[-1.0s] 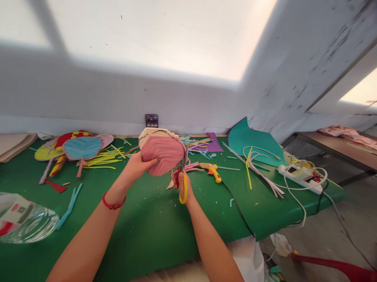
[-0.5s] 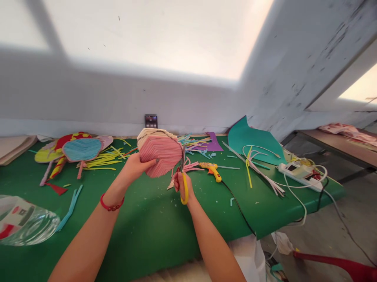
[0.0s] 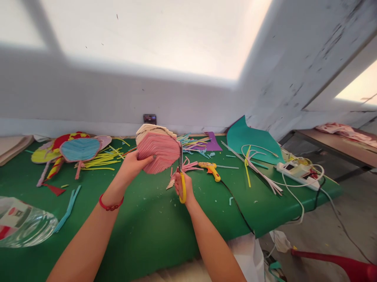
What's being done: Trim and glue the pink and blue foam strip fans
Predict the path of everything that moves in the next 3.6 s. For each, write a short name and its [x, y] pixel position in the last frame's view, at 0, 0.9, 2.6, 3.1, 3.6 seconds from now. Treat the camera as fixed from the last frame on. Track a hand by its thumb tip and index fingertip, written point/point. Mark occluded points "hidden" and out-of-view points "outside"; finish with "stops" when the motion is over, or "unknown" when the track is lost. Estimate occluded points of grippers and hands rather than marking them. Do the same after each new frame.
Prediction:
left hand: [156, 157]/[153, 154] [153, 157]/[150, 157] [149, 157]/[148, 155] [148, 154]/[146, 152] [148, 156]/[145, 156]

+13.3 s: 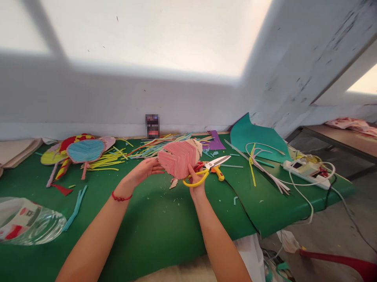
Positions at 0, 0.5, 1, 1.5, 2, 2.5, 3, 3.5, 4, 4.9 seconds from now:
pink foam strip fan: [178, 158] [175, 160] [171, 159] [149, 148] [154, 151] [159, 154] stops
scissors with yellow and red handles: [204, 169] [200, 169] [190, 171] [182, 176] [179, 177] [181, 177] stops
left hand: [160, 159]/[166, 161] [176, 164]/[175, 158] [174, 165]/[170, 160] [153, 152]/[148, 147] [158, 154]/[153, 149] [164, 158]/[159, 153] stops
right hand: [189, 165]/[194, 164] [180, 169]/[183, 163] [175, 171]/[179, 172] [174, 173]/[171, 180] [172, 176]/[172, 182] [175, 173]/[173, 180] [175, 173]/[174, 181] stops

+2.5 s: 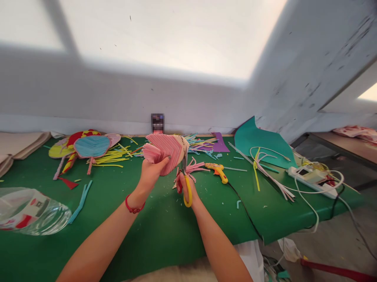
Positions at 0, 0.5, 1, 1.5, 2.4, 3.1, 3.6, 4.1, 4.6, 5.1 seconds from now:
left hand: [170, 157]/[164, 152] [169, 157]/[164, 153] [169, 157]/[163, 153] [168, 158]/[164, 155] [169, 158]/[164, 155] [171, 159]/[166, 155] [172, 160]/[166, 156] [171, 160]/[167, 155] [175, 163]/[170, 157] [175, 163]/[170, 158]

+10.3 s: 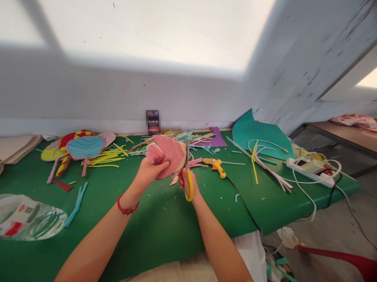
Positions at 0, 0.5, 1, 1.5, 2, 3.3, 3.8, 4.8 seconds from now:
pink foam strip fan: [167, 156] [167, 156] [166, 155] [164, 155] [165, 155] [165, 156] [153, 151] [132, 141]
scissors with yellow and red handles: [188, 171] [188, 170] [187, 170] [187, 170] [187, 171] [188, 168] [190, 178] [193, 196]
left hand: [170, 163]/[165, 160] [170, 163]/[166, 160] [169, 162]/[165, 157] [168, 161]/[163, 157] [168, 163]/[164, 158] [168, 163]/[164, 158] [162, 157]/[158, 152] [138, 148]/[132, 143]

